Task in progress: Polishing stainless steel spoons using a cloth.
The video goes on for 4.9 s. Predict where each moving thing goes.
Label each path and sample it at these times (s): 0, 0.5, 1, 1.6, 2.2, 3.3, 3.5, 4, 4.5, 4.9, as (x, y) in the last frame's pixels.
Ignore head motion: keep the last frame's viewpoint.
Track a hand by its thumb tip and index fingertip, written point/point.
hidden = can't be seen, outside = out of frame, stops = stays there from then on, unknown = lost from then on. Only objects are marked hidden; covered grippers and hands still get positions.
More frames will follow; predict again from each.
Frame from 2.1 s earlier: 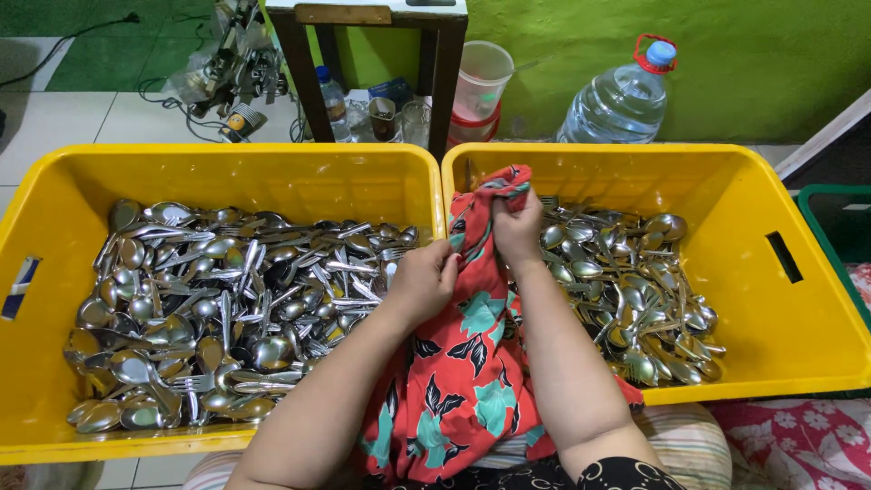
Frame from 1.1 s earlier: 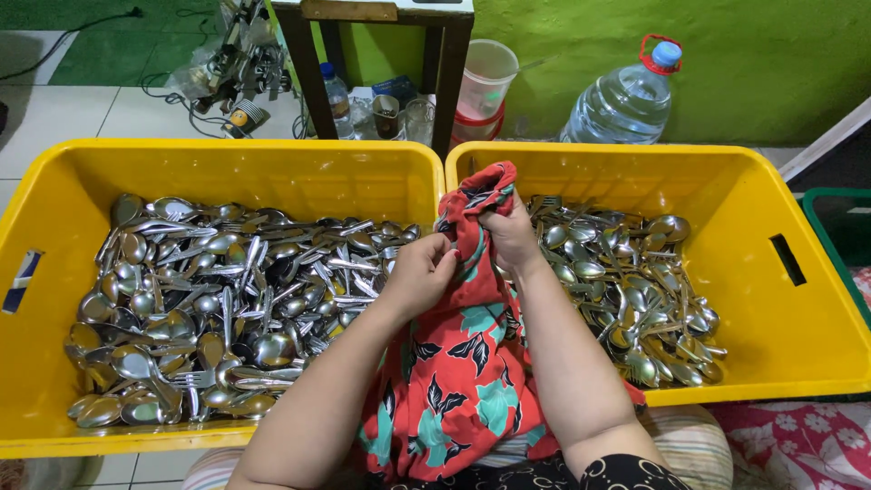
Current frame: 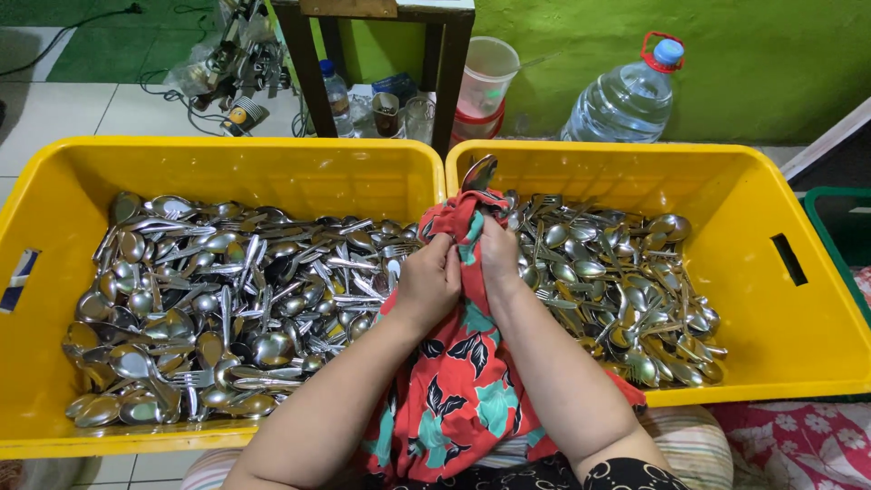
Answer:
stainless steel spoon: (470, 191) hidden hidden hidden (463, 199) (494, 205) (487, 207) (477, 194) (521, 188) (531, 196)
left hand: (453, 249)/(454, 257) (457, 273)/(450, 278) (431, 273)/(426, 278) (462, 253)/(461, 273) (449, 241)/(452, 254) (451, 255)/(455, 272) (447, 250)/(448, 264) (432, 238)/(440, 248) (474, 294)/(469, 284) (469, 270)/(458, 275)
right hand: (479, 216)/(470, 226) (485, 202)/(488, 196) (479, 248)/(474, 237) (509, 202)/(503, 203) (452, 227)/(455, 213) (503, 197)/(509, 195) (487, 201)/(493, 196) (445, 224)/(451, 214) (483, 202)/(495, 198) (497, 198)/(506, 196)

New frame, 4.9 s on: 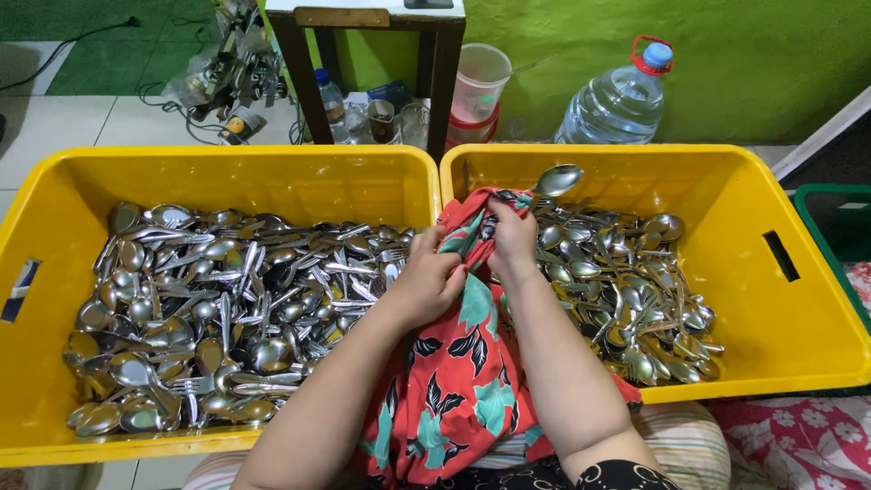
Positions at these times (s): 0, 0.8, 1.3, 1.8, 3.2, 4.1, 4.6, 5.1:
red floral cloth: (459, 350) (459, 351) (445, 358) (438, 361) (435, 361) (436, 348) (439, 333) (444, 328)
stainless steel spoon: (525, 197) (513, 183) (409, 231) (367, 230) (362, 232) hidden hidden hidden
left hand: (466, 270)/(455, 275) (472, 288)/(475, 279) (415, 214)/(428, 233) (350, 199)/(369, 214) (346, 198)/(360, 211) (356, 327)/(327, 299) (329, 315)/(324, 308) (331, 301)/(336, 298)
right hand: (492, 200)/(501, 198) (479, 201)/(487, 200) (424, 273)/(424, 283) (408, 281)/(401, 285) (390, 279)/(387, 277) (432, 237)/(437, 228) (449, 209)/(485, 171) (463, 219)/(490, 182)

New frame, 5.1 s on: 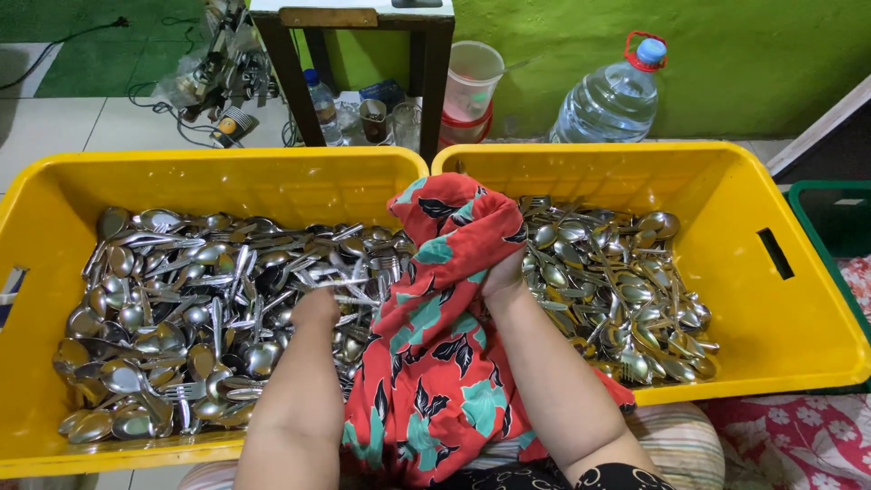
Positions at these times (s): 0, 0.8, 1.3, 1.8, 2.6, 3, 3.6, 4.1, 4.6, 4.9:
red floral cloth: (438, 333) (442, 340) (436, 352) (446, 347) (457, 352) stops
left hand: (327, 304)/(332, 301) (369, 236)/(372, 239) (406, 234)/(411, 222) (443, 287)/(448, 286) (459, 263)/(468, 269) (454, 259)/(467, 264) (447, 258)/(451, 269) (454, 272)/(461, 284) (452, 264)/(459, 281) (458, 268)/(464, 287)
right hand: (456, 223)/(483, 184) (454, 242)/(457, 208) (425, 231)/(425, 235) (477, 206)/(475, 220) (479, 199)/(476, 208) (488, 206)/(479, 209) (464, 212)/(468, 211) (497, 199)/(497, 204) (474, 200)/(468, 199) (491, 200)/(493, 208)

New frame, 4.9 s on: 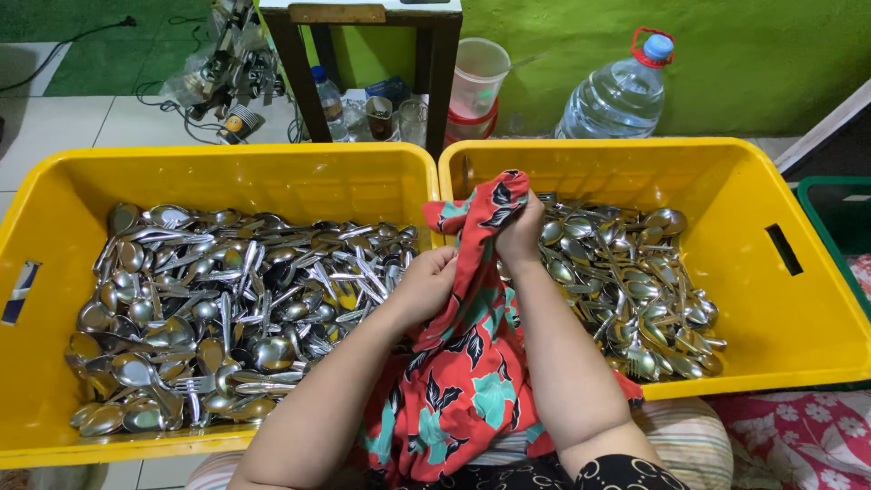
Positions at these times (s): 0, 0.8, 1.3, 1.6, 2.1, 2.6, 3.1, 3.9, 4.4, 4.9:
left hand: (460, 261)/(467, 281) (450, 258)/(462, 272) (450, 257)/(451, 274) (434, 241)/(434, 255) (457, 259)/(457, 273) (440, 244)/(444, 258) (453, 273)/(455, 291) (442, 259)/(441, 277) (456, 259)/(464, 279) (437, 241)/(444, 258)
right hand: (494, 195)/(496, 202) (474, 197)/(484, 197) (499, 199)/(489, 207) (488, 207)/(475, 212) (493, 191)/(491, 207) (486, 219)/(477, 217) (460, 226)/(467, 222) (461, 219)/(468, 191) (501, 188)/(493, 198) (460, 215)/(453, 212)

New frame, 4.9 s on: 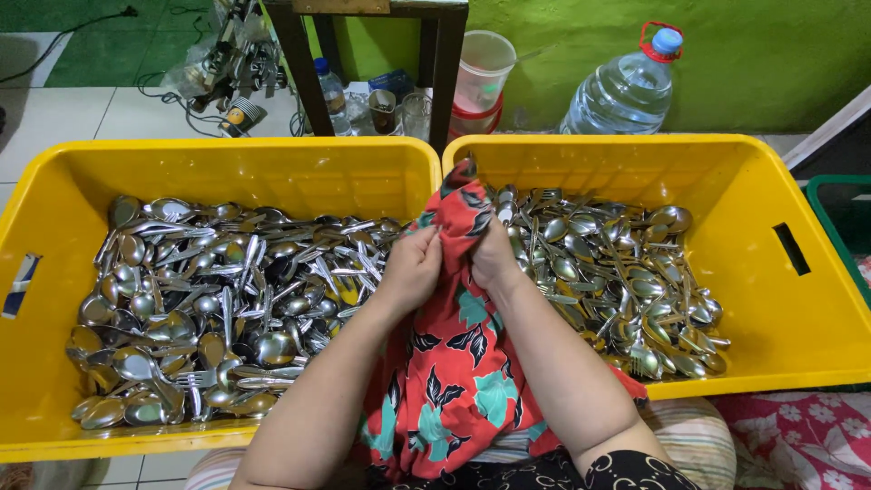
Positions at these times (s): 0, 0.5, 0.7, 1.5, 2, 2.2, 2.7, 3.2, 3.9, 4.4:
stainless steel spoon: (453, 191) (484, 197) (482, 197) (487, 204) (480, 194) (494, 205) (469, 185) (538, 175) (432, 199) (387, 219)
left hand: (438, 238)/(445, 255) (444, 250)/(448, 264) (432, 242)/(437, 257) (451, 251)/(455, 264) (447, 249)/(451, 262) (459, 255)/(460, 269) (438, 242)/(445, 255) (465, 259)/(470, 223) (413, 217)/(426, 212) (384, 209)/(395, 209)
right hand: (462, 212)/(455, 208) (474, 209)/(463, 209) (475, 211)/(465, 211) (484, 194)/(472, 198) (475, 197)/(462, 202) (495, 185)/(482, 191) (448, 222)/(457, 205) (525, 187)/(515, 185) (432, 235)/(428, 235) (408, 260)/(406, 264)

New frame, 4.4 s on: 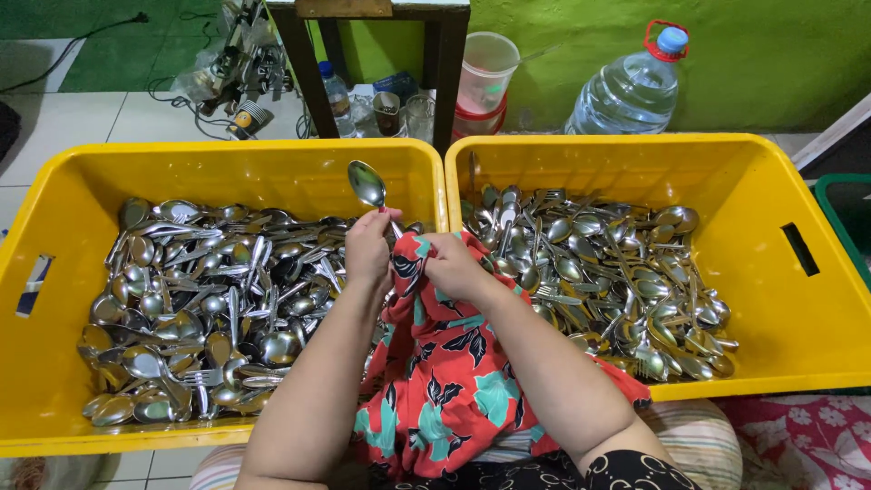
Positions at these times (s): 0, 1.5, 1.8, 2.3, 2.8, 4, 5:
red floral cloth: (448, 354) (437, 348) (435, 340) (440, 337) (444, 332) (449, 329) (462, 336)
stainless steel spoon: (389, 220) (465, 188) hidden hidden hidden hidden hidden
left hand: (386, 211)/(397, 210) (386, 199)/(400, 206) (368, 275)/(338, 255) (355, 320)/(337, 314) (371, 258)/(356, 265) (379, 227)/(383, 239) (451, 249)/(455, 259)
right hand: (409, 261)/(408, 264) (453, 228)/(440, 230) (445, 216)/(446, 214) (418, 236)/(439, 194) (491, 195)/(490, 180) (500, 189)/(514, 176) (462, 201)/(476, 179)

